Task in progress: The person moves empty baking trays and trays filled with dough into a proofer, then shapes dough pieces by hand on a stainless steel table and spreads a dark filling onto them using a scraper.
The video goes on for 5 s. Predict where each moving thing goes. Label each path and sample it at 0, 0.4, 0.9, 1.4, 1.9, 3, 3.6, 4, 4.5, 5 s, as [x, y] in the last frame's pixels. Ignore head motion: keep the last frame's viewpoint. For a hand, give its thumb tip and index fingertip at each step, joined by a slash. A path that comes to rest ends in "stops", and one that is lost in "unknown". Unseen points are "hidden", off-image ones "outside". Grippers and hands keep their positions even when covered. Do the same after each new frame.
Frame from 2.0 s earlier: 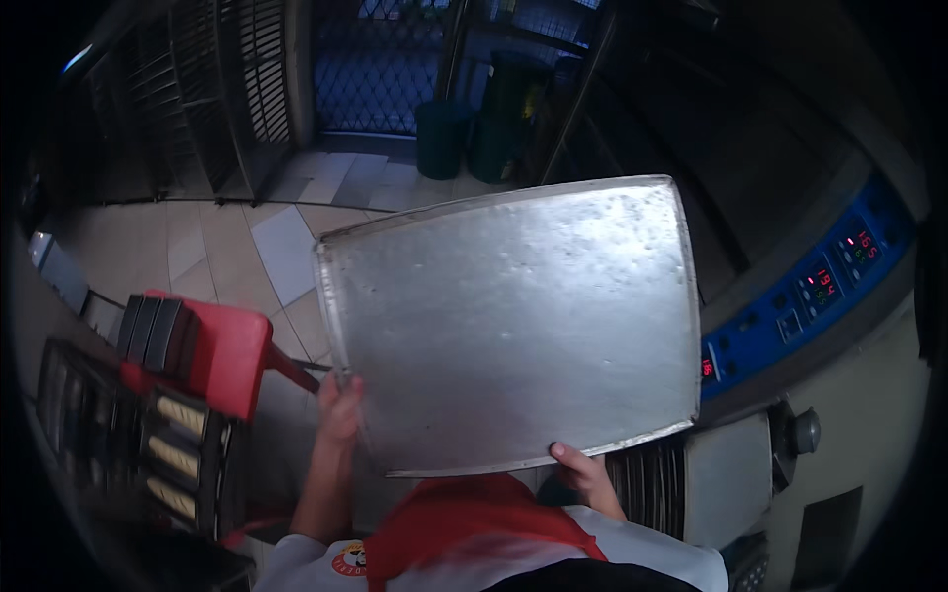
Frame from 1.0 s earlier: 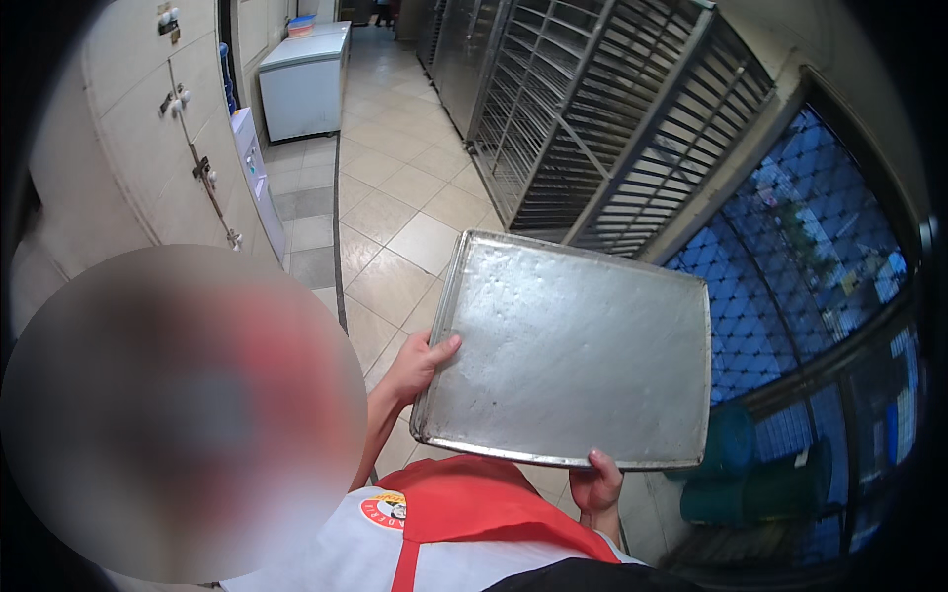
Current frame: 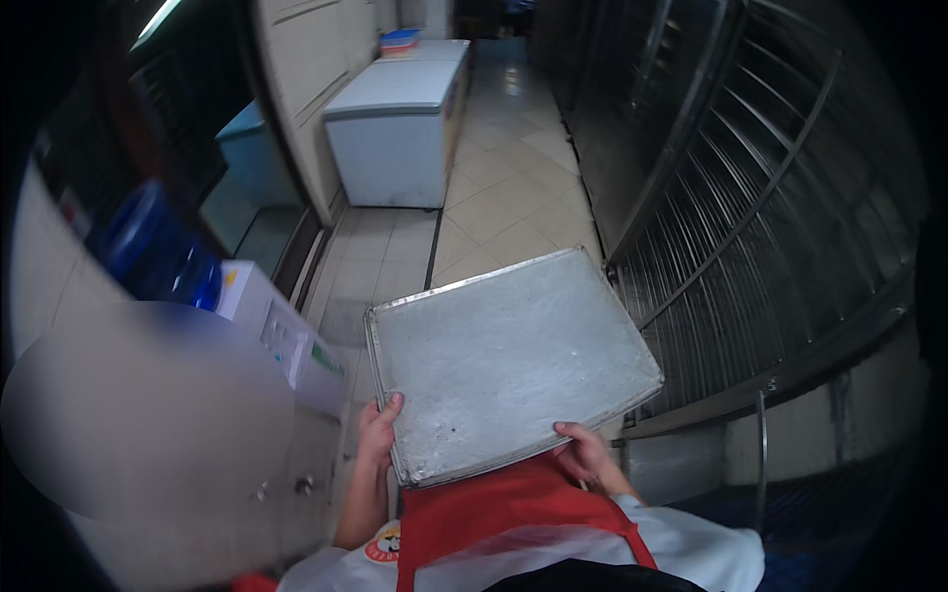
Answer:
shiny metal baking tray: [507, 364] [476, 189] [429, 118] [418, 108] [422, 107] [442, 102] [442, 98] [445, 99] [504, 75] [534, 121]
steel proofer door: [652, 133] [652, 133] [652, 133] [652, 133] [652, 133] [588, 141] [557, 105] [530, 76] [489, 38] [489, 38]
left hand: [397, 390]/[405, 388] [399, 215]/[403, 223] [388, 144]/[390, 149] [376, 141]/[377, 150] [382, 139]/[374, 152] [419, 135]/[406, 138] [425, 123]/[416, 135] [419, 126]/[411, 137] [446, 89]/[443, 93] [504, 106]/[503, 109]
right hand: [558, 425]/[538, 416] [511, 230]/[500, 233] [458, 129]/[451, 132] [480, 132]/[479, 140] [641, 142]/[643, 149] [628, 160]/[633, 162] [473, 97]/[475, 98] [481, 93]/[481, 98] [545, 93]/[539, 95] [523, 134]/[525, 137]

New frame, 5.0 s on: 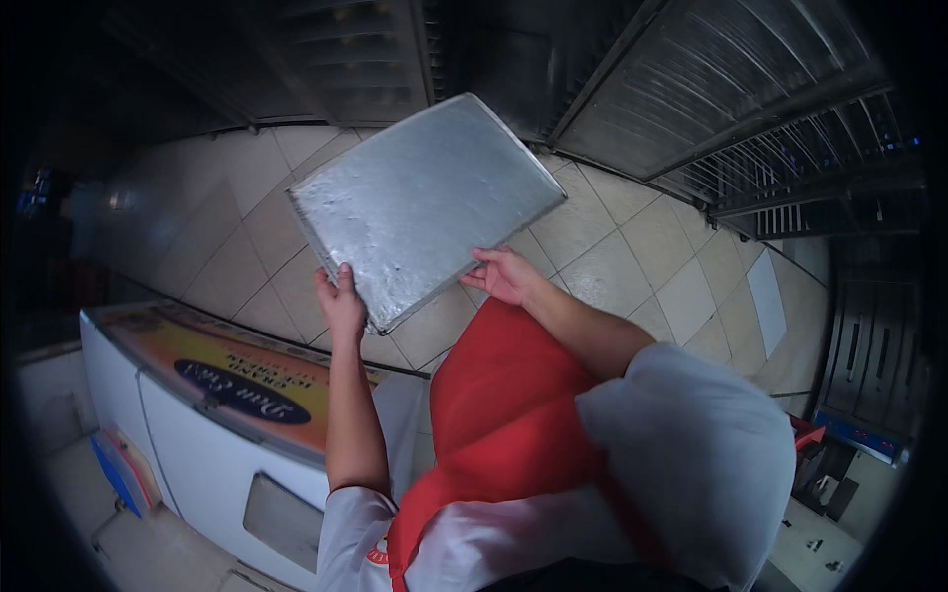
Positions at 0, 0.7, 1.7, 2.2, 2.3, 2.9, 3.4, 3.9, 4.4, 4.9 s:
shiny metal baking tray: [422, 204] [475, 129] [499, 83] [499, 83] [499, 83] [499, 83] [499, 83] [499, 83] hidden hidden
baking tray with dark center stain: [284, 521] [284, 521] [284, 521] [297, 501] [296, 509] [292, 531] [308, 357] [477, 136] [491, 88] [490, 66]
left hand: [353, 267]/[347, 265] [416, 130]/[407, 135] [326, 552]/[319, 554] [366, 550]/[359, 544] [367, 550]/[358, 546] [365, 581]/[361, 569] [274, 449]/[279, 426] [402, 162]/[400, 171] [421, 108]/[413, 110] [410, 241]/[403, 240]
right hand: [485, 253]/[480, 245] [475, 167]/[474, 168] [387, 338]/[385, 340] [308, 486]/[313, 479] [301, 491]/[305, 480] [292, 528]/[300, 525] [400, 367]/[377, 361] [507, 203]/[496, 199] [488, 143]/[483, 146] [498, 95]/[493, 102]

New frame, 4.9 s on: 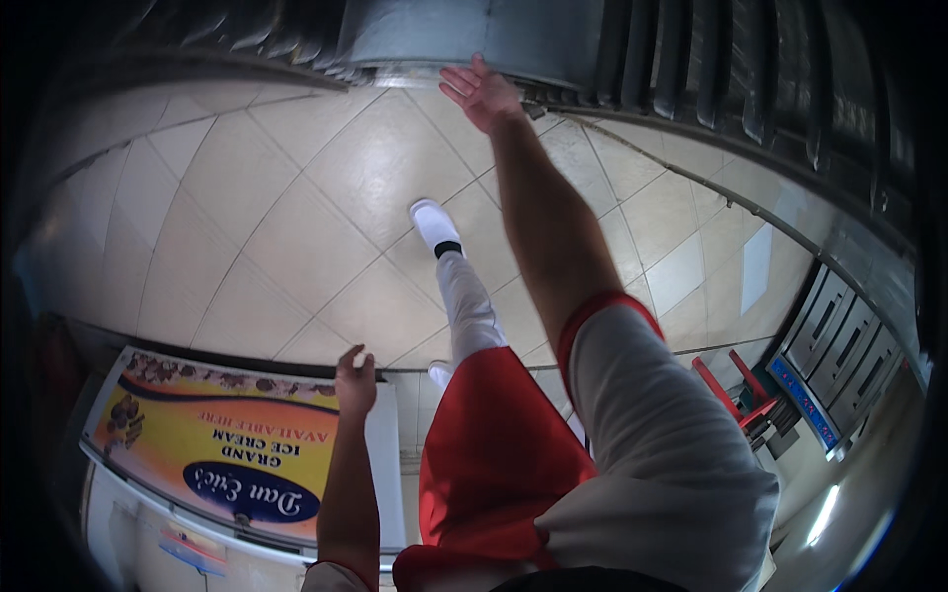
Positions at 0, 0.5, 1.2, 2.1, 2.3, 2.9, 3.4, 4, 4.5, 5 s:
baking tray with dark center stain: [467, 30] [598, 129] [598, 129] [598, 129] [598, 129] hidden hidden hidden hidden hidden
baking tray with browned edges: [358, 580] [358, 580] [333, 527] [414, 560] [492, 496] [732, 328] [814, 360] [825, 387] [805, 410] [789, 439]
left hand: [369, 356]/[359, 347] [366, 560]/[356, 554] [390, 559]/[385, 546] [421, 579]/[417, 573] [473, 530]/[474, 516] [738, 333]/[737, 328] [816, 363]/[816, 360] [833, 384]/[833, 383] [819, 403]/[817, 404] [801, 434]/[800, 433]
right hand: [477, 64]/[464, 67] [516, 345]/[521, 338] [547, 443]/[548, 426] [642, 455]/[644, 444] [666, 456]/[664, 447] [647, 475]/[641, 474] [725, 408]/[721, 405] [802, 412]/[801, 407] [788, 422]/[786, 421] [780, 454]/[778, 454]

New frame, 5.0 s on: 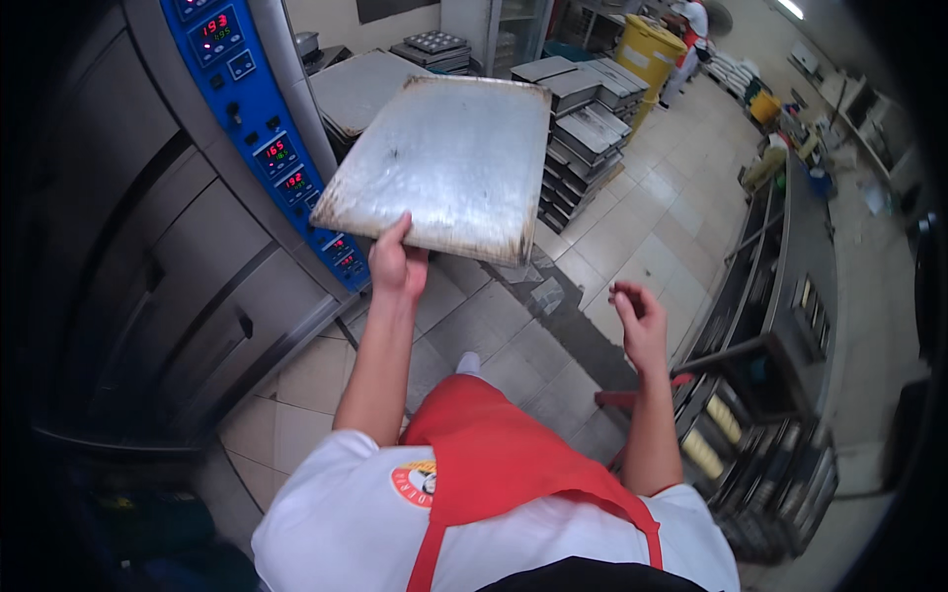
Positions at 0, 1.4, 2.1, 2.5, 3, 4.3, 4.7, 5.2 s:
baking tray with browned edges: [449, 163] hidden [385, 86] [385, 86] [385, 86] hidden hidden hidden
triple loaf pan with scored dough: [812, 314] [811, 318] [788, 287] [776, 261] [637, 230] outside outside outside
triple loaf pan with scored dough: [711, 432] [711, 432] [711, 432] [711, 432] [711, 432] [717, 457] [684, 550] outside
left hand: [405, 218]/[401, 201] [709, 197]/[706, 197] [765, 241]/[762, 245] [749, 253]/[746, 256] [713, 359]/[693, 367] [698, 430]/[693, 435] [662, 544]/[668, 533] outside
right hand: [618, 303]/[615, 294] [809, 350]/[802, 357] [767, 271]/[760, 281] [747, 236]/[742, 245] [630, 201]/[627, 215] outside outside outside

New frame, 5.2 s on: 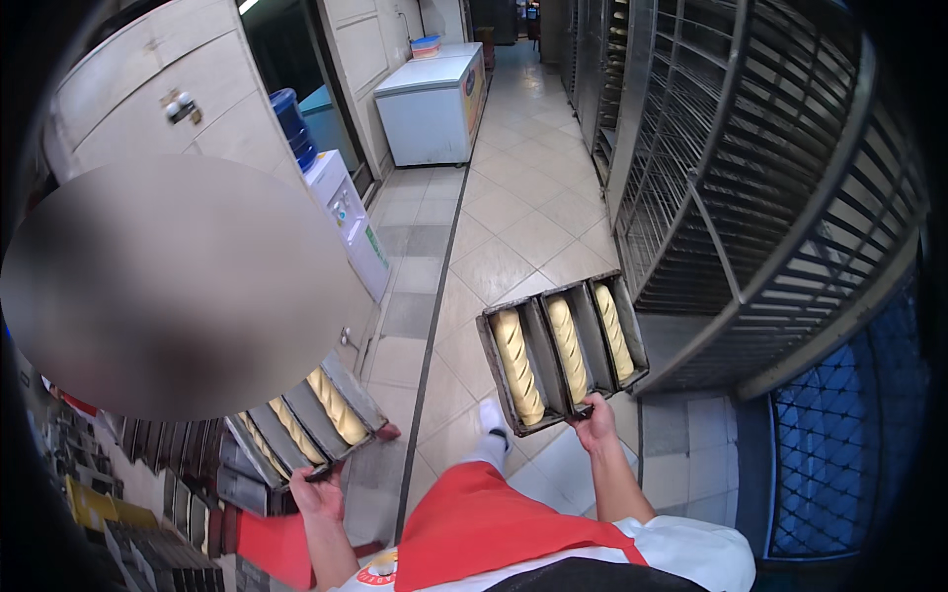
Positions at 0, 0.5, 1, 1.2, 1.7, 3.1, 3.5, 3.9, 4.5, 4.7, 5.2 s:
triple loaf pan with scored dough: [564, 349] [582, 219] [545, 150] [541, 141] [564, 145] hidden hidden hidden hidden hidden hidden
triple loaf pan with scored dough: [299, 426] [392, 215] [418, 127] [431, 111] [485, 96] [591, 151] hidden hidden hidden hidden [606, 149]
left hand: [308, 467]/[310, 447] [389, 257]/[389, 255] [411, 149]/[411, 155] [423, 129]/[421, 135] [469, 99]/[473, 106] [587, 158]/[588, 161] [601, 156]/[603, 161] [531, 140]/[529, 144] [590, 119]/[590, 127] [603, 123]/[603, 125] [594, 115]/[596, 121]
right hand: [586, 400]/[574, 391] [594, 245]/[585, 248] [547, 161]/[542, 166] [542, 150]/[538, 155] [556, 148]/[555, 151] [521, 154]/[518, 160] [532, 158]/[530, 163] [594, 130]/[596, 138] [602, 143]/[602, 146] [603, 144]/[601, 150] [614, 151]/[614, 153]

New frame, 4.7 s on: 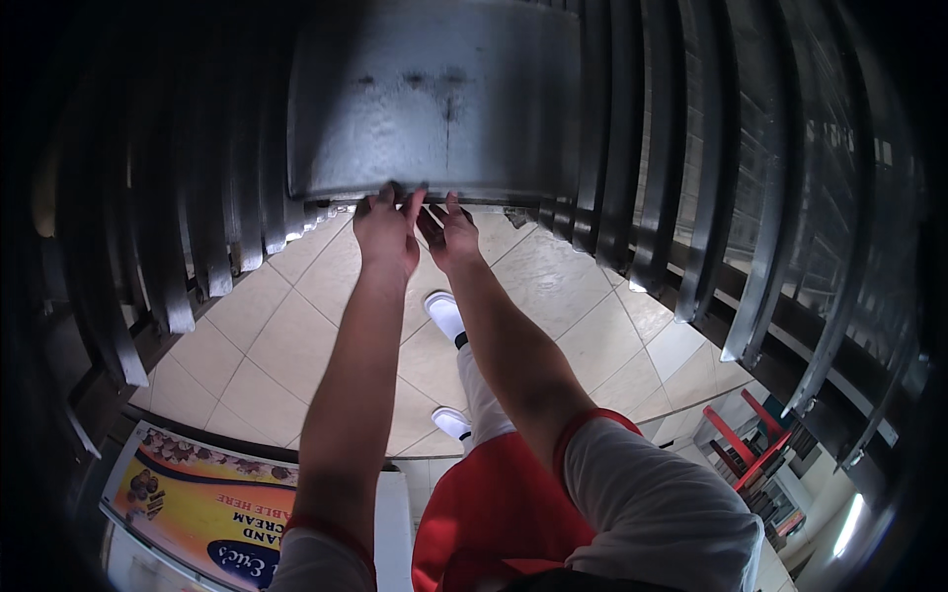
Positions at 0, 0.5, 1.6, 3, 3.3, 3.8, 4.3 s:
plain metal baking tray: hidden [435, 94] [423, 143] hidden hidden hidden hidden
left hand: [389, 185]/[389, 179] [354, 226]/[359, 210] [403, 476]/[400, 465] [696, 374]/[688, 362] [742, 340]/[737, 335] [809, 378]/[807, 370] [815, 343]/[815, 337]
right hand: [451, 195]/[447, 201] [457, 153]/[455, 151] [441, 215]/[448, 209] [657, 508]/[657, 499] [729, 489]/[728, 485] [728, 467]/[723, 463] [802, 436]/[800, 434]

